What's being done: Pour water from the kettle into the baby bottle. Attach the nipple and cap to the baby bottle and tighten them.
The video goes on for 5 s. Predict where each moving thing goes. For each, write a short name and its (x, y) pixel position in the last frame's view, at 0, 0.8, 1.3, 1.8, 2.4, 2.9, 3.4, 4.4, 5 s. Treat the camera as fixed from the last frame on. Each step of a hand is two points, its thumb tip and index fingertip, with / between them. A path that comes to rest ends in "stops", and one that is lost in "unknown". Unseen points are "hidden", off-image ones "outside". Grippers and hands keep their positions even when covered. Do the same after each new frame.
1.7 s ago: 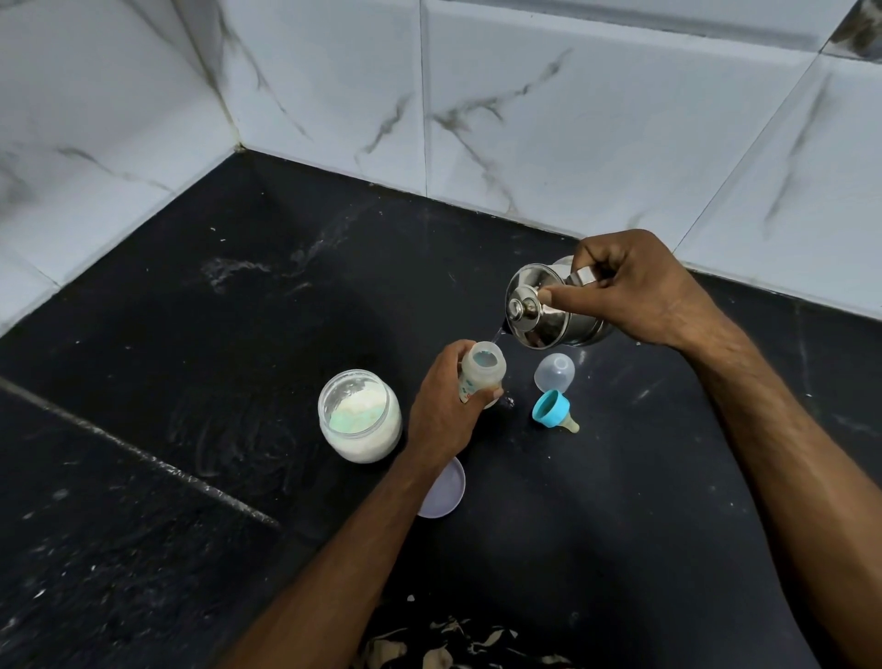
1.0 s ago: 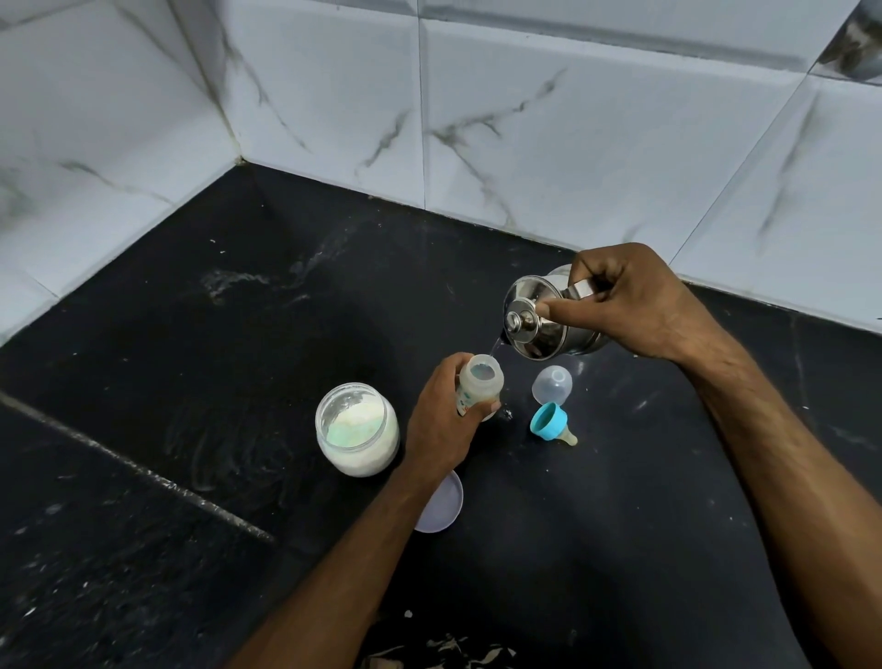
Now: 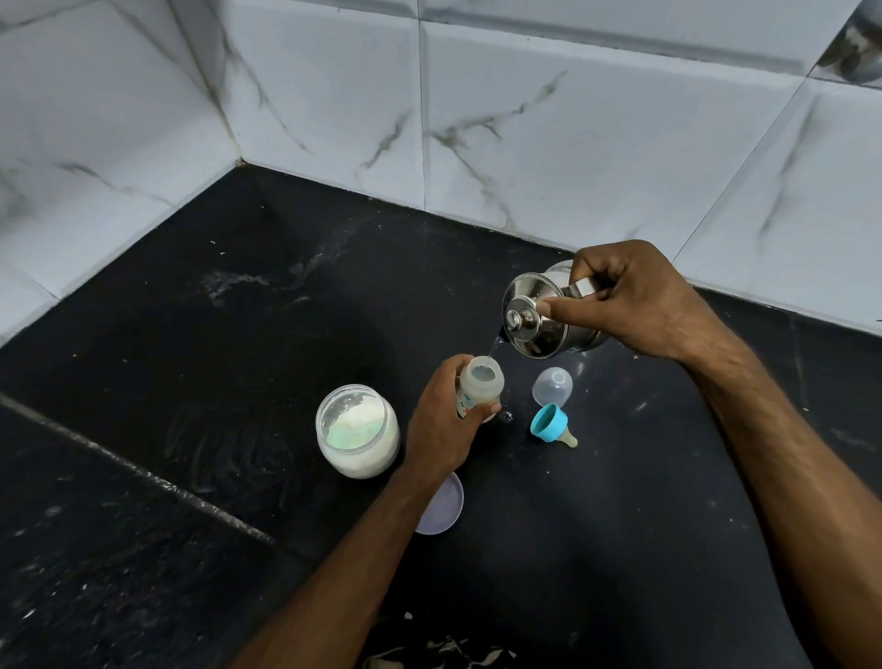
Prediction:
small steel kettle: (554, 312) (554, 317) (554, 316) (545, 331) (451, 311) (428, 320) stops
bottle nipple with blue ring: (551, 423) (551, 423) (551, 423) (551, 423) (551, 423) (551, 423) (551, 423) (547, 417) (489, 367)
right hand: (537, 303)/(585, 306) (538, 304)/(582, 309) (539, 303)/(587, 308) (550, 290)/(579, 313) (476, 286)/(470, 291) (449, 298)/(443, 306) (452, 299)/(463, 312) (537, 441)/(544, 392) (492, 389)/(465, 350)

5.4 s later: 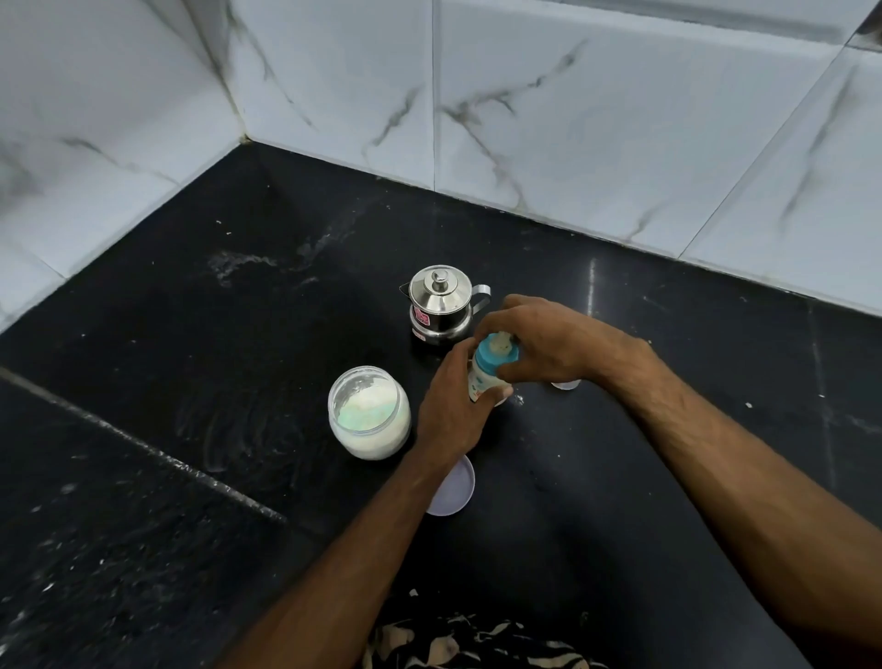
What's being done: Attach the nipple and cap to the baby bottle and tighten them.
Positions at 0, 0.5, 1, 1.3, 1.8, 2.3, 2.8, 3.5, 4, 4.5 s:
clear dome bottle cap: (565, 382) (565, 382) (565, 382) (565, 382) (565, 382) (565, 382) (565, 382) (565, 382) (573, 369) (559, 327)
right hand: (495, 370)/(473, 335) (492, 378)/(481, 324) (483, 377)/(498, 338) (495, 378)/(488, 335) (481, 371)/(503, 334) (484, 376)/(493, 329) (483, 372)/(499, 334) (474, 364)/(505, 338) (550, 326)/(570, 318) (536, 334)/(570, 296)

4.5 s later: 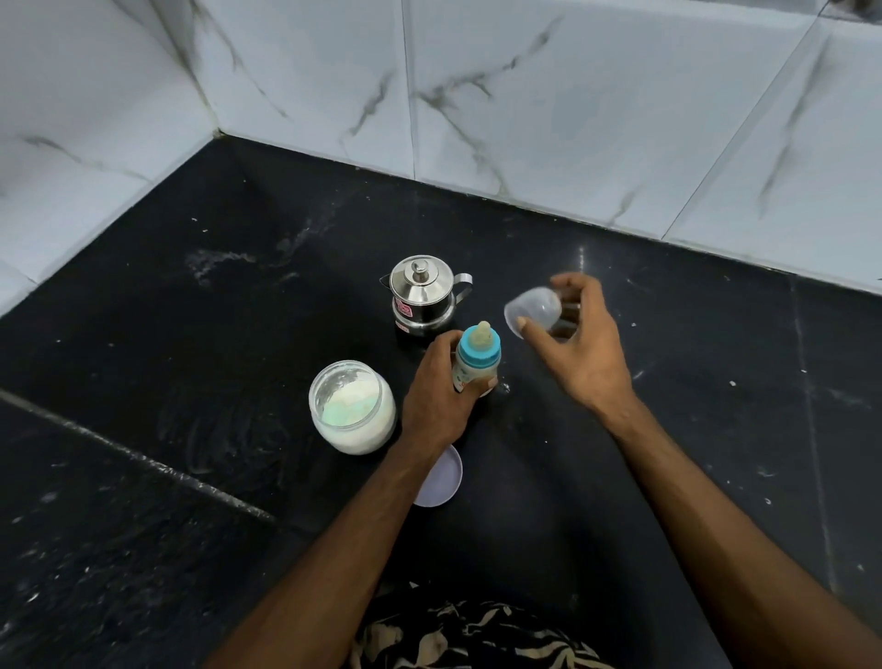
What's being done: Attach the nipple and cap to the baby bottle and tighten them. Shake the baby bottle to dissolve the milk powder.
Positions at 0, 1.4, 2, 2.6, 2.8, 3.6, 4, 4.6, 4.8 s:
clear baby bottle: (474, 374) (472, 372) (477, 377) (499, 422) (518, 366) (488, 424) (519, 367) (495, 400) (485, 429)
bottle nipple with blue ring: (480, 345) (477, 345) (478, 346) (518, 364) (560, 322) (509, 366) (560, 321) (523, 343) (502, 369)
clear dome bottle cap: (532, 312) (479, 340) (479, 340) (527, 356) (576, 320) (517, 360) (576, 317) (533, 337) (508, 359)
left hand: (492, 378)/(465, 333) (481, 371)/(466, 336) (481, 379)/(467, 339) (466, 428)/(455, 389) (468, 428)/(455, 391) (462, 431)/(459, 395) (460, 425)/(454, 393) (460, 427)/(455, 392) (467, 433)/(459, 395)
right hand: (517, 320)/(550, 280) (462, 365)/(480, 304) (464, 377)/(488, 304) (511, 391)/(535, 324) (545, 340)/(569, 301) (502, 393)/(525, 325) (541, 341)/(574, 296) (514, 367)/(540, 308) (499, 395)/(517, 322)

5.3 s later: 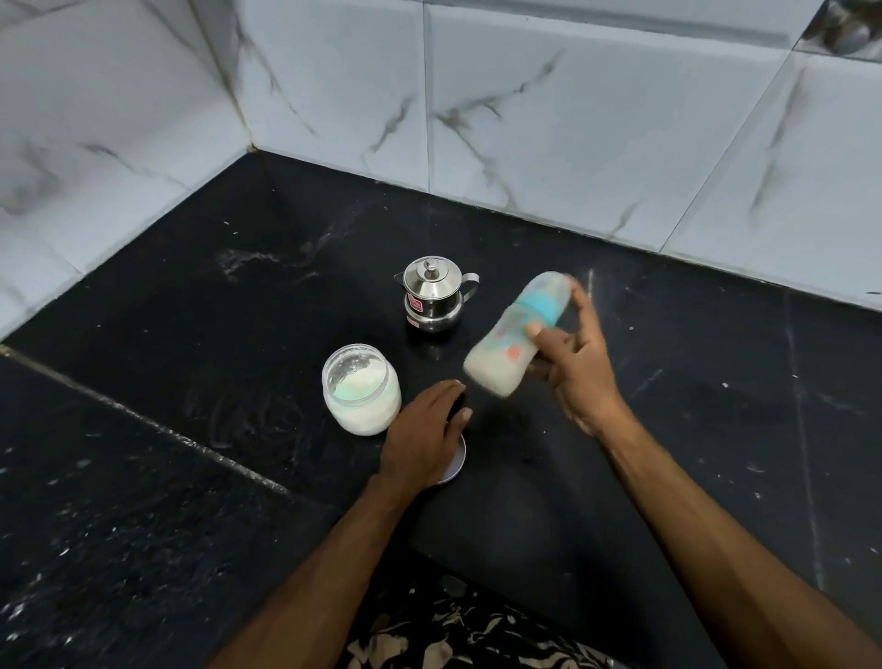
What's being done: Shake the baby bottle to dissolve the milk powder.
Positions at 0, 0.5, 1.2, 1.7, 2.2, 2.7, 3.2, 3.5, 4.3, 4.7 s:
clear baby bottle: (503, 355) (489, 377) (484, 380) (482, 369) (500, 344) (475, 397) (503, 342) (512, 336) (489, 357) (482, 376)
bottle nipple with blue ring: (537, 306) (516, 325) (510, 323) (511, 317) (540, 295) (495, 340) (545, 296) (556, 293) (527, 306) (512, 322)
clear dome bottle cap: (549, 291) (524, 306) (518, 304) (520, 299) (551, 280) (500, 319) (557, 282) (568, 280) (539, 291) (522, 305)
right hand: (525, 326)/(556, 281) (509, 347)/(535, 292) (504, 347)/(528, 289) (502, 344)/(530, 285) (523, 322)/(552, 275) (487, 370)/(506, 301) (528, 324)/(561, 276) (533, 314)/(570, 273) (514, 334)/(544, 284) (502, 349)/(531, 292)

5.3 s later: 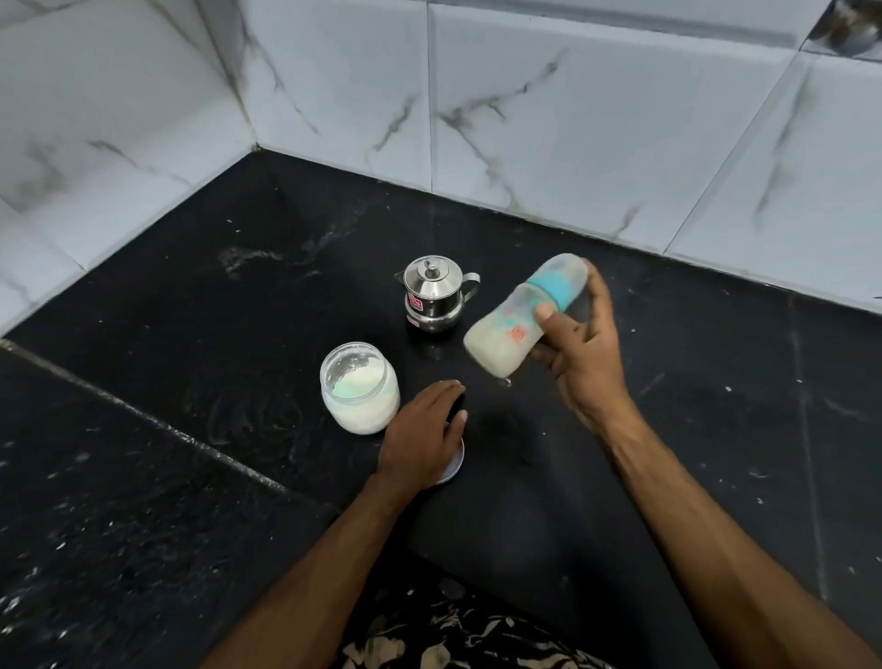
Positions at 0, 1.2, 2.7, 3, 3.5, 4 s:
clear baby bottle: (507, 332) (466, 403) (455, 423) (457, 420) (477, 388) (484, 367)
bottle nipple with blue ring: (551, 288) (489, 348) (473, 364) (477, 360) (505, 334) (521, 316)
clear dome bottle cap: (564, 273) (497, 328) (478, 342) (486, 340) (514, 317) (532, 301)
left hand: (461, 412)/(459, 386) (467, 423)/(466, 390) (467, 437)/(476, 397) (467, 429)/(471, 389) (465, 420)/(467, 390) (461, 421)/(469, 395)
right hand: (533, 315)/(564, 268) (485, 374)/(510, 306) (467, 398)/(485, 320) (472, 390)/(495, 318) (497, 361)/(525, 302) (506, 345)/(535, 295)

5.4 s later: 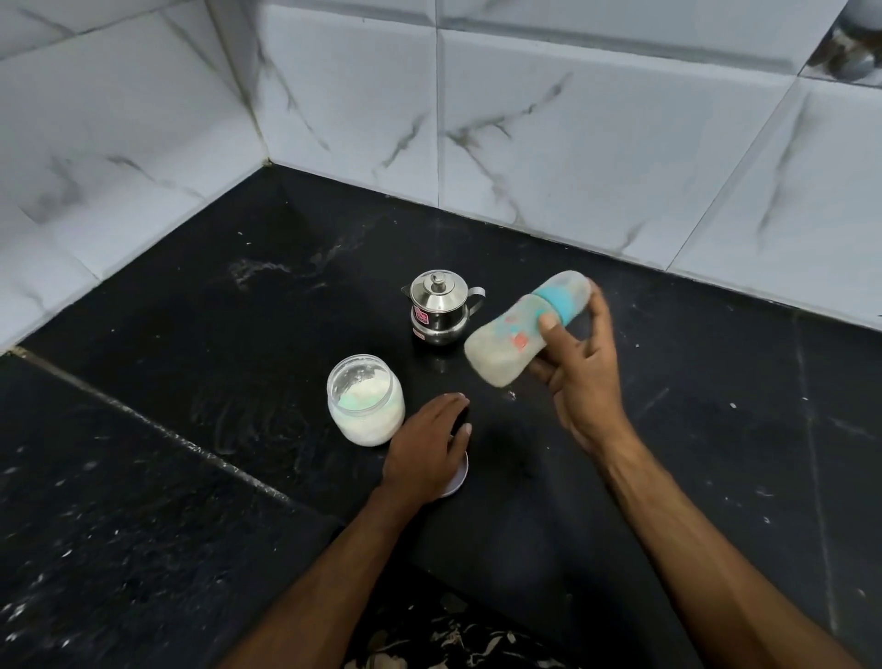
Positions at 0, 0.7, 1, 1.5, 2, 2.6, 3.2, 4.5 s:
clear baby bottle: (507, 342) (502, 354) (490, 386) (499, 414) (505, 368) (521, 344) (482, 426) (505, 351)
bottle nipple with blue ring: (555, 302) (543, 309) (522, 335) (499, 373) (543, 319) (563, 296) (502, 371) (547, 304)
clear dome bottle cap: (568, 291) (555, 294) (531, 317) (500, 351) (556, 299) (577, 277) (509, 350) (560, 288)
right hand: (535, 328)/(563, 285) (528, 336)/(561, 285) (515, 361)/(544, 301) (495, 415)/(505, 322) (527, 351)/(569, 283) (547, 320)/(588, 266) (499, 400)/(520, 329) (528, 334)/(563, 280)

